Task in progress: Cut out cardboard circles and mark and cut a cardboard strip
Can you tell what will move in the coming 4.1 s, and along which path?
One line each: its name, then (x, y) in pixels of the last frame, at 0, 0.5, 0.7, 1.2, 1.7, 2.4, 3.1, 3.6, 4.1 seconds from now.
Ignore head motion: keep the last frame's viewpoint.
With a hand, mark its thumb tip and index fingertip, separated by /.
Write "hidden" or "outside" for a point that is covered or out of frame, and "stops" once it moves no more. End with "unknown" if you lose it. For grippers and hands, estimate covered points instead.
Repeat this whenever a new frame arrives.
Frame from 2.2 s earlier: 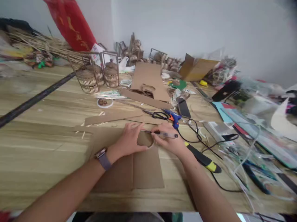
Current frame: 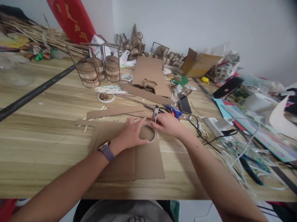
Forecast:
grey and black pen: (155, 115) (156, 119) (156, 121) (160, 123) (163, 122) (156, 126) (171, 119) (166, 125) (164, 127)
thin white tape ring: (147, 133) (147, 133) (147, 133) (147, 133) (147, 133) (146, 133) (146, 133) (145, 119) (147, 166)
left hand: (148, 142)/(147, 119) (148, 142)/(147, 118) (148, 143)/(145, 119) (148, 142)/(146, 118) (148, 143)/(147, 119) (148, 143)/(146, 119) (147, 143)/(144, 138) (145, 125)/(140, 128) (145, 176)/(139, 178)
right hand: (152, 123)/(152, 125) (148, 122)/(150, 127) (147, 124)/(148, 128) (152, 124)/(149, 126) (153, 124)/(152, 129) (148, 127)/(148, 134) (166, 115)/(160, 111) (161, 122)/(157, 121) (159, 123)/(155, 123)

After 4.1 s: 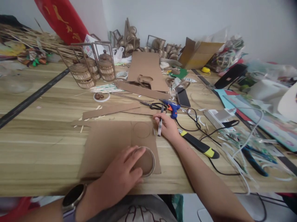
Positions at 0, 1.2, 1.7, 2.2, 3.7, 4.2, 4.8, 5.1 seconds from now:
grey and black pen: (161, 122) (157, 126) (157, 126) (154, 131) (157, 129) (165, 123) (159, 130) (156, 133)
thin white tape ring: (143, 162) (141, 145) stops
left hand: (141, 172)/(135, 174) (136, 156)/(136, 145) (138, 155)/(139, 142) (138, 156)/(140, 140) (140, 154)/(141, 137) (140, 153)/(141, 134) (140, 154)/(142, 133) (141, 154)/(143, 132)
right hand: (155, 118)/(152, 119) (152, 122)/(148, 124) (152, 123)/(148, 124) (146, 133)/(149, 133) (149, 127)/(148, 128) (157, 118)/(153, 124) (149, 130)/(147, 135) (145, 133)/(143, 138)

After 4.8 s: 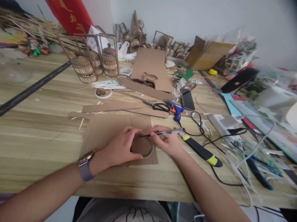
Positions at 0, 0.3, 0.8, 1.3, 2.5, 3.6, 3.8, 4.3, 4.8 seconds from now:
grey and black pen: (161, 133) (159, 136) (159, 134) (158, 136) (156, 136) (155, 141) (156, 137) (155, 141) (154, 141)
right hand: (150, 132)/(149, 138) (147, 135)/(144, 140) (148, 133)/(145, 138) (147, 137)/(144, 141) (144, 137)/(142, 140) (144, 144)/(143, 149) (145, 138)/(142, 143) (143, 145)/(143, 149) (142, 145)/(143, 150)

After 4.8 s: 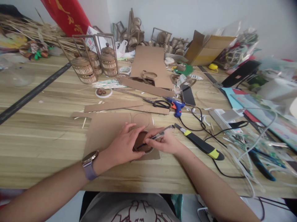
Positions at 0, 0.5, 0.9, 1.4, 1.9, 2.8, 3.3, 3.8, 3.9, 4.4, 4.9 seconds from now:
grey and black pen: (155, 137) (168, 125) (156, 133) (165, 128) (156, 128) (158, 133) (158, 132) (163, 130) (168, 124) (156, 131) (154, 131)
left hand: (141, 151)/(145, 129) (142, 150)/(143, 119) (141, 150)/(142, 120) (143, 152)/(142, 121) (143, 152)/(142, 119) (143, 153)/(143, 121) stops
right hand: (143, 141)/(145, 146) (159, 124)/(154, 126) (150, 148)/(146, 133) (154, 125)/(152, 122) (146, 131)/(148, 134) (148, 138)/(152, 141) (148, 136)/(151, 138) (154, 133)/(160, 136) (158, 125)/(160, 129) (153, 149)/(148, 133) (154, 149)/(147, 134)

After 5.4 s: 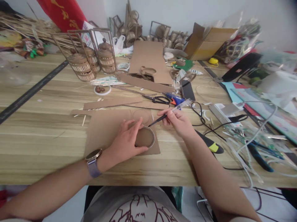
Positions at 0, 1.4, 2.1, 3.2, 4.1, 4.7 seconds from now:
grey and black pen: (169, 113) (158, 125) (167, 118) (164, 114) (166, 114) (170, 119)
right hand: (167, 110)/(156, 118) (148, 126)/(152, 136) (154, 120)/(159, 130) (160, 107)/(159, 117) (161, 106)/(160, 116) (157, 121)/(161, 122)

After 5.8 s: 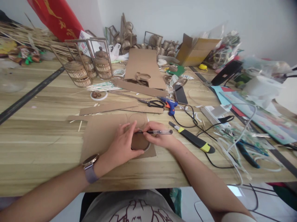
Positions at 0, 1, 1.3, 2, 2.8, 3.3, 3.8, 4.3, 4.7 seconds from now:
grey and black pen: (155, 132) (158, 139) (162, 122) (147, 127) (149, 122) (156, 120) (151, 120) (156, 121) (152, 126)
right hand: (144, 133)/(145, 137) (148, 135)/(149, 140) (153, 121)/(155, 126) (140, 130)/(145, 136) (143, 129)/(149, 134) (145, 125)/(147, 130) (144, 127)/(147, 133) (145, 127)/(144, 130) (143, 130)/(146, 135)

